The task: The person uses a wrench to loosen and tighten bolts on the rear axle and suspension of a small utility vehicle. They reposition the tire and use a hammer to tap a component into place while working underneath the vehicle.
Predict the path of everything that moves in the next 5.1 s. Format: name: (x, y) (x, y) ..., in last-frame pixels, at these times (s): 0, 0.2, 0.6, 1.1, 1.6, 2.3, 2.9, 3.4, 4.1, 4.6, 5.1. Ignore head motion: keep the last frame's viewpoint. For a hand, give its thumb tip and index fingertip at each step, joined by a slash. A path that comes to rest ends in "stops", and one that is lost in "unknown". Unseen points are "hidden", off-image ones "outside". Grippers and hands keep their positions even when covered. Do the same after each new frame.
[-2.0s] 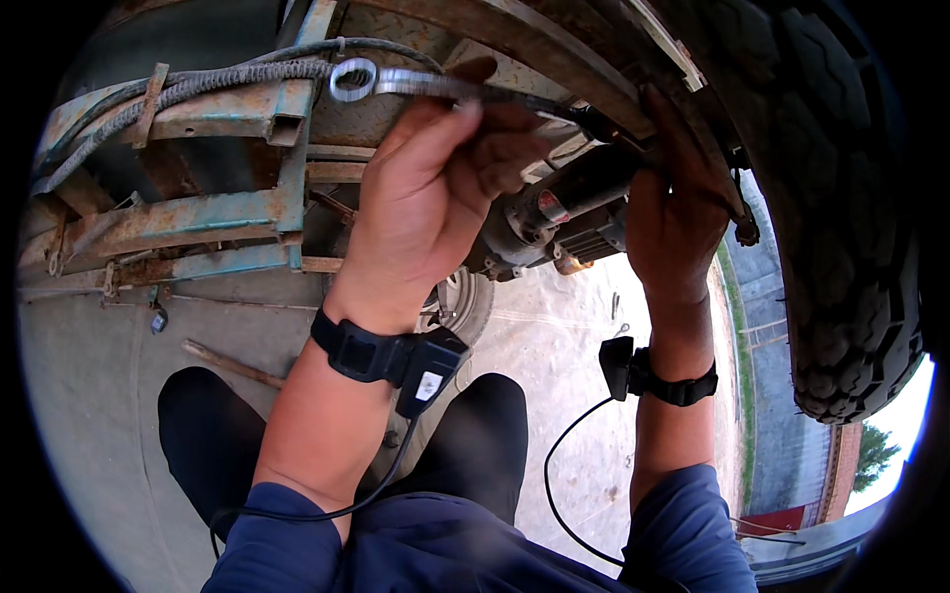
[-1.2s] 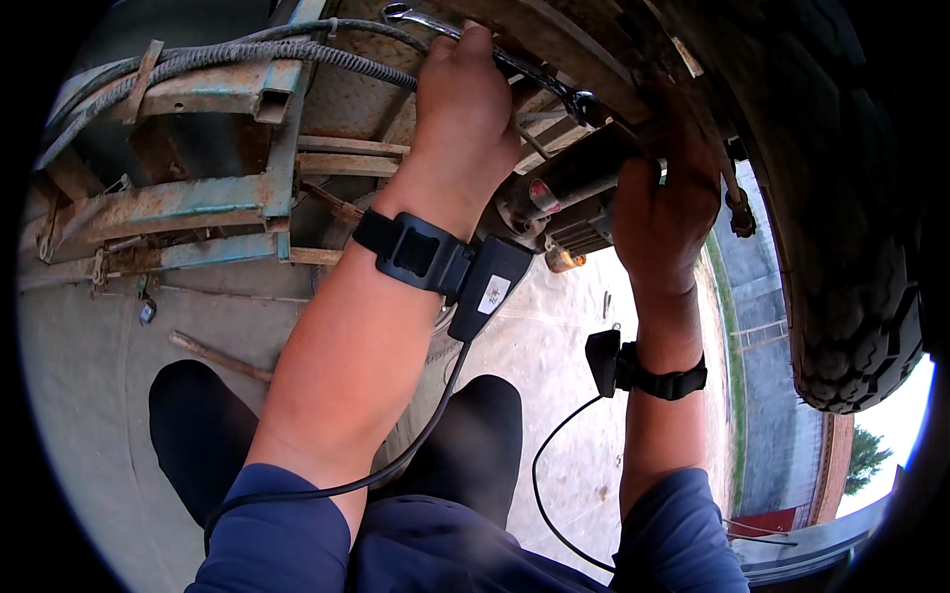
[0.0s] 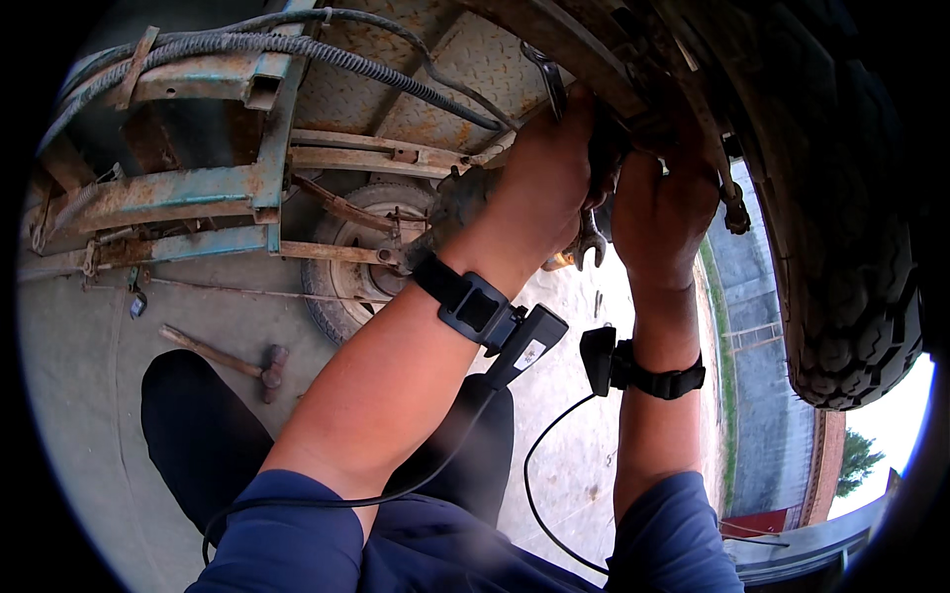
silver combination wrench: (572, 151) (571, 152) (568, 160) (558, 146) (565, 158) (563, 154) (569, 159) (557, 155) (556, 160) (458, 205) (361, 286)
left hand: (582, 90)/(606, 131) (578, 86)/(606, 132) (589, 89)/(608, 124) (589, 97)/(600, 121) (589, 97)/(594, 126) (584, 99)/(600, 119) (569, 86)/(603, 123) (579, 94)/(598, 111) (565, 88)/(595, 124) (485, 158)/(505, 197) (387, 241)/(412, 277)
right hand: (652, 158)/(654, 95) (649, 149)/(654, 92) (656, 144)/(658, 83) (651, 149)/(656, 93) (652, 151)/(661, 97) (657, 141)/(662, 84) (652, 143)/(661, 86) (645, 150)/(653, 83) (649, 146)/(657, 81) (624, 209)/(643, 163) (584, 124)/(583, 96)

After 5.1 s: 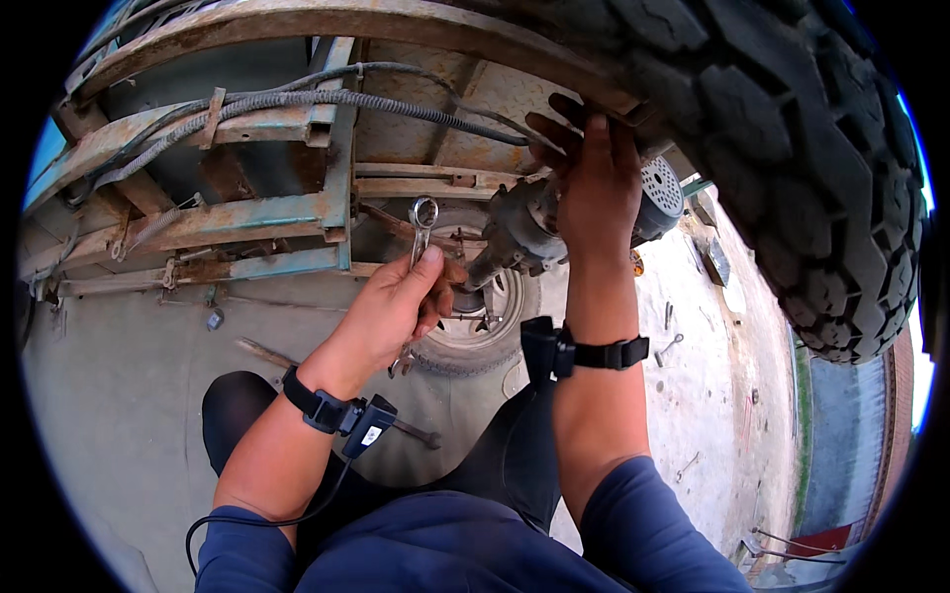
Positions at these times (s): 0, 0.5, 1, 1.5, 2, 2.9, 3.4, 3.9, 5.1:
silver combination wrench: (413, 288) (403, 289) (395, 283) (399, 323) (548, 91) (571, 110) (578, 89) (583, 71) (410, 325)
left hand: (432, 247)/(458, 279) (421, 252)/(447, 282) (416, 246)/(436, 267) (414, 337)/(420, 336) (501, 130)/(524, 71) (585, 122)/(614, 103) (571, 106)/(622, 78) (563, 91)/(586, 63) (407, 341)/(411, 322)
right hand: (590, 125)/(587, 100) (583, 119)/(587, 105) (586, 105)/(579, 97) (581, 102)/(569, 95) (584, 108)/(573, 99) (587, 112)/(578, 99) (580, 105)/(573, 91) (582, 94)/(572, 83) (590, 102)/(565, 95)

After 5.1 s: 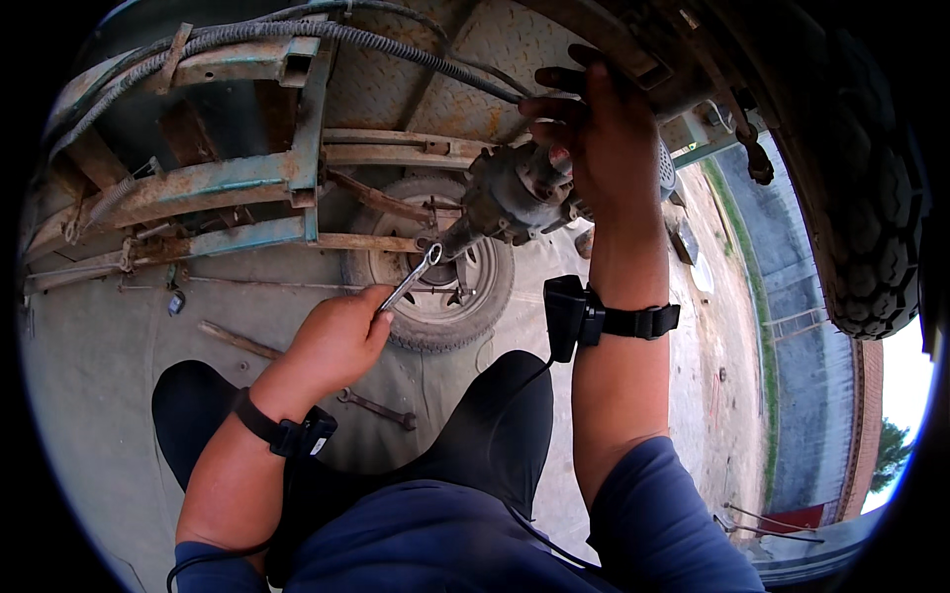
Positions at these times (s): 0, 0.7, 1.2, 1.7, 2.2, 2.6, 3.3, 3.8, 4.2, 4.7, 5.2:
silver combination wrench: (389, 301) (377, 291) (374, 312) (175, 269) (184, 413) (210, 413) (241, 389) (279, 340) (371, 301) (698, 227) (688, 205)
left hand: (386, 318)/(389, 297) (379, 304)/(366, 300) (391, 317)/(377, 312) (182, 256)/(176, 268) (186, 398)/(180, 402) (217, 404)/(210, 401) (239, 367)/(240, 374) (264, 309)/(272, 310) (267, 315)/(274, 312) (245, 339)/(242, 330) (240, 355)/(237, 344)
right hand: (604, 66)/(574, 57) (651, 137)/(653, 128) (632, 96)/(637, 79) (668, 112)/(671, 90) (685, 112)/(686, 89) (691, 119)/(692, 91) (416, 350)/(419, 338) (296, 380)/(295, 389) (395, 338)/(393, 332) (697, 289)/(705, 250) (679, 272)/(695, 237)

